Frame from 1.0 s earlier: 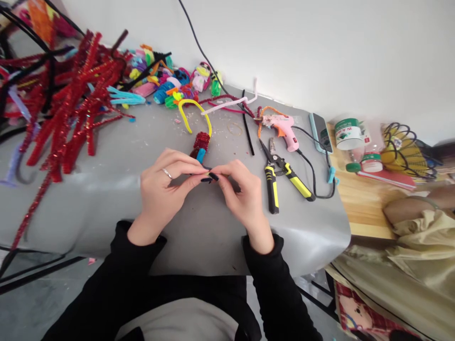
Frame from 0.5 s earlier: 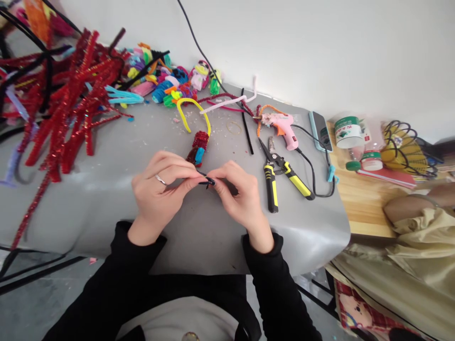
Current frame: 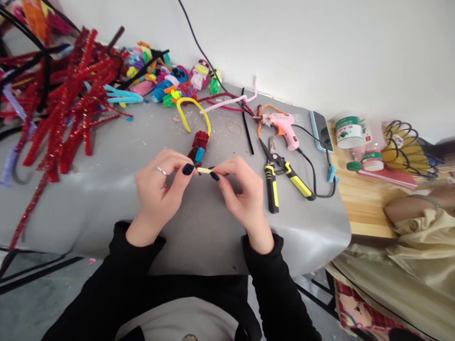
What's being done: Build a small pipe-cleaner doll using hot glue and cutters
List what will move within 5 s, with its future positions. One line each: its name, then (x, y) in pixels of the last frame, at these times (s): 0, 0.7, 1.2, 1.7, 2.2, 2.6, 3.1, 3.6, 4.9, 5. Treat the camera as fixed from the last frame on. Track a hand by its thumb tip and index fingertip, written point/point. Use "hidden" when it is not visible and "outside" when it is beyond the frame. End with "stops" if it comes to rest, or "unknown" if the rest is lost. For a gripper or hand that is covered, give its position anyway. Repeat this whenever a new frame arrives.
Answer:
left hand: (192, 163)/(196, 176) (200, 167)/(201, 177) (200, 168)/(201, 181) (203, 172)/(203, 184) (204, 167)/(207, 173) (202, 168)/(207, 175) (205, 171)/(213, 174) (205, 175)/(211, 182) stops

